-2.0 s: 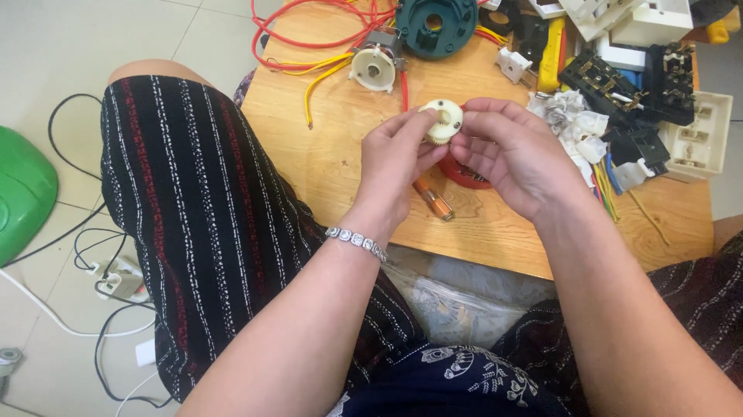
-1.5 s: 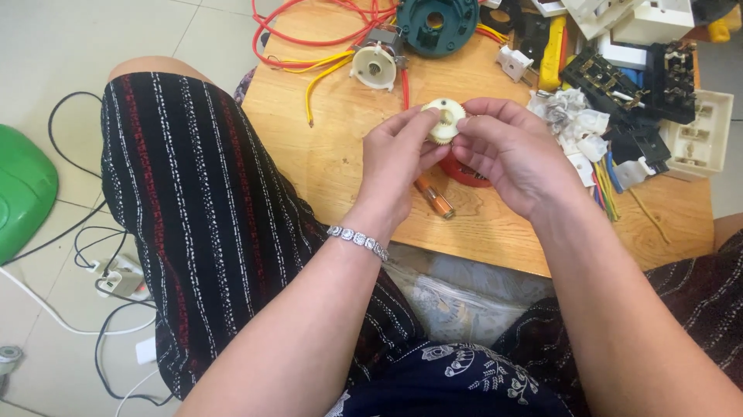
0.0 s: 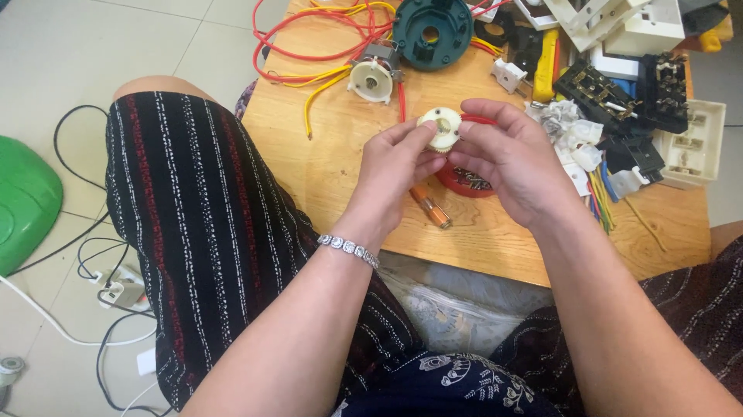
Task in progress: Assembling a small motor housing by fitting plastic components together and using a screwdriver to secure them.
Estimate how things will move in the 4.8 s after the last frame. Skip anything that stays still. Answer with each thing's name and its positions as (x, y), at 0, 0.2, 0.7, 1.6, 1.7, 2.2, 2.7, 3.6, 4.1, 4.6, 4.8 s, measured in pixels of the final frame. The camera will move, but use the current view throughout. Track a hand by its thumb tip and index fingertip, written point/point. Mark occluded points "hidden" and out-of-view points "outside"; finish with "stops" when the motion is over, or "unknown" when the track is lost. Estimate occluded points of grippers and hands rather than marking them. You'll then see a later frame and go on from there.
cream plastic gear assembly: (440, 129) (441, 128) (445, 133) (458, 155) (458, 157) (456, 156) (396, 125) (403, 133) (413, 137) stops
orange screwdriver: (426, 204) (426, 204) (426, 204) (426, 204) (426, 204) (426, 204) (409, 185) (460, 148) (451, 153) stops
left hand: (433, 123)/(428, 122) (433, 123)/(426, 123) (440, 124)/(434, 124) (450, 141)/(448, 143) (453, 144)/(449, 144) (450, 142)/(445, 148) (389, 115)/(389, 121) (397, 124)/(393, 123) (404, 125)/(397, 126) stops
right hand: (462, 128)/(466, 104) (465, 123)/(465, 105) (458, 132)/(465, 107) (460, 128)/(461, 115) (458, 131)/(462, 115) (462, 132)/(464, 116) (420, 193)/(426, 184) (460, 167)/(459, 145) (455, 171)/(451, 155) stops

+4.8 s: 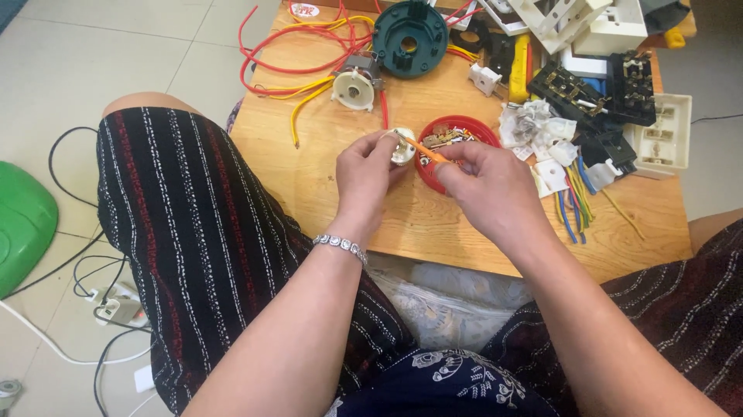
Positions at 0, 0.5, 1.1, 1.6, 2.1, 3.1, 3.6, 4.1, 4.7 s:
left hand: (395, 136)/(389, 134) (400, 144)/(395, 139) (402, 146)/(397, 140) stops
right hand: (443, 176)/(441, 162) (455, 174)/(448, 159) (452, 174)/(451, 161) (452, 175)/(451, 160) (452, 165)/(440, 176) (452, 163)/(437, 156) (450, 172)/(441, 166) stops

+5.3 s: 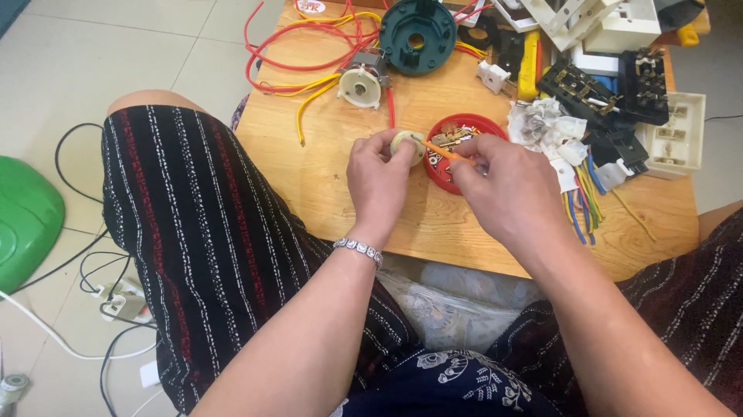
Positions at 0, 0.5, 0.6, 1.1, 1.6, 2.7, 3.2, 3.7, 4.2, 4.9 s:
right hand: (463, 170)/(460, 158) (456, 178)/(459, 163) (457, 177)/(457, 165) (465, 166)/(456, 165) (451, 187)/(450, 161) (458, 167)/(448, 167) (451, 163)/(444, 156) (454, 179)/(438, 162) stops

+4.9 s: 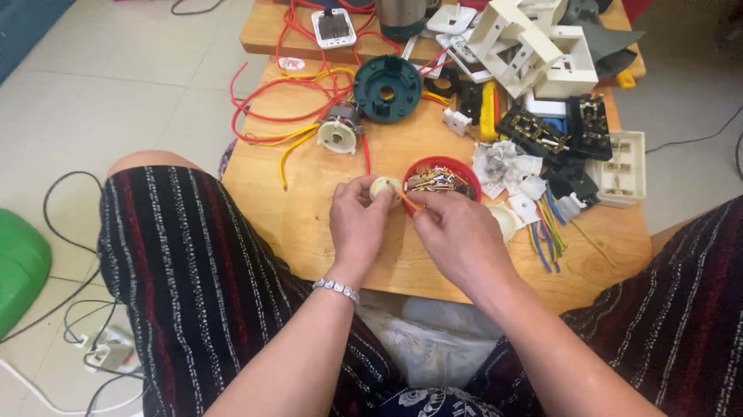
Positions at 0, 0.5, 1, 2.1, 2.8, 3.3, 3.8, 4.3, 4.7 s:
orange screwdriver: (411, 204) (413, 205) (415, 207) (413, 201) (413, 202) (413, 203) (420, 208) (411, 202) (424, 218)

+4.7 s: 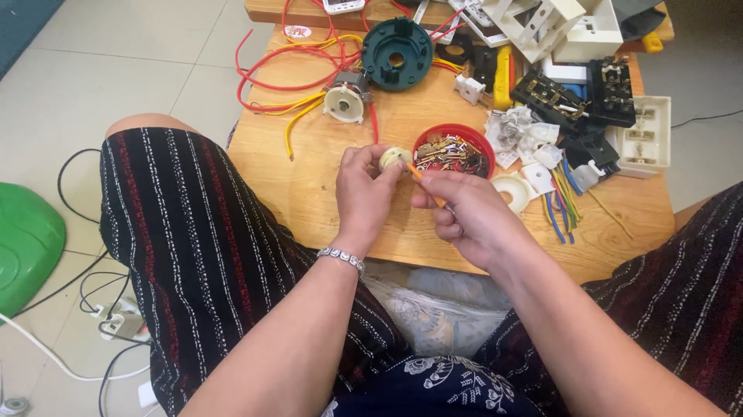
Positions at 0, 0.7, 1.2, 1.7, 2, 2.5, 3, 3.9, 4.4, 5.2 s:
cream plastic gear assembly: (395, 161) (387, 146) (411, 153) (423, 146) (423, 148) (421, 147) (415, 153) (422, 156) (422, 160) (380, 147)
orange screwdriver: (432, 192) (450, 153) (448, 159) (459, 146) (458, 146) (455, 147) (451, 150) (458, 145) (456, 145) (416, 164)
left hand: (403, 168)/(394, 154) (383, 136)/(381, 144) (405, 142)/(407, 155) (408, 141)/(409, 128) (399, 139)/(410, 129) (399, 138)/(410, 129) (395, 130)/(412, 127) (424, 156)/(418, 149) (428, 155)/(422, 151) (394, 148)/(380, 131)
right hand: (427, 179)/(421, 173) (431, 162)/(428, 163) (412, 163)/(423, 165) (427, 165)/(435, 149) (428, 171)/(437, 153) (423, 170)/(434, 150) (422, 168)/(430, 148) (441, 152)/(440, 165) (440, 155)/(441, 168) (425, 178)/(419, 163)

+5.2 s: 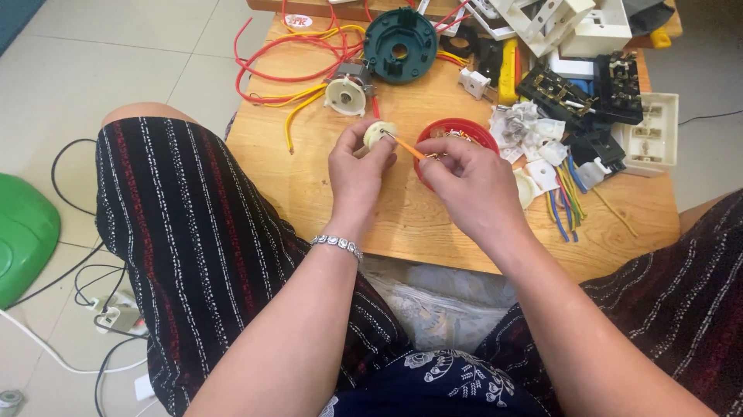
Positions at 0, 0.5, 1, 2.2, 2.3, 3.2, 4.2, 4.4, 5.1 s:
orange screwdriver: (417, 154) (416, 157) (414, 161) (412, 161) (413, 164) (412, 162) (413, 164) (427, 183) (428, 186)
right hand: (426, 168)/(419, 153) (424, 169)/(416, 156) (426, 163)/(411, 159) (421, 167)/(411, 177) (411, 173)/(414, 172) (418, 169)/(412, 178) (413, 173)/(411, 165) (420, 165)/(410, 162) (423, 158)/(415, 171)

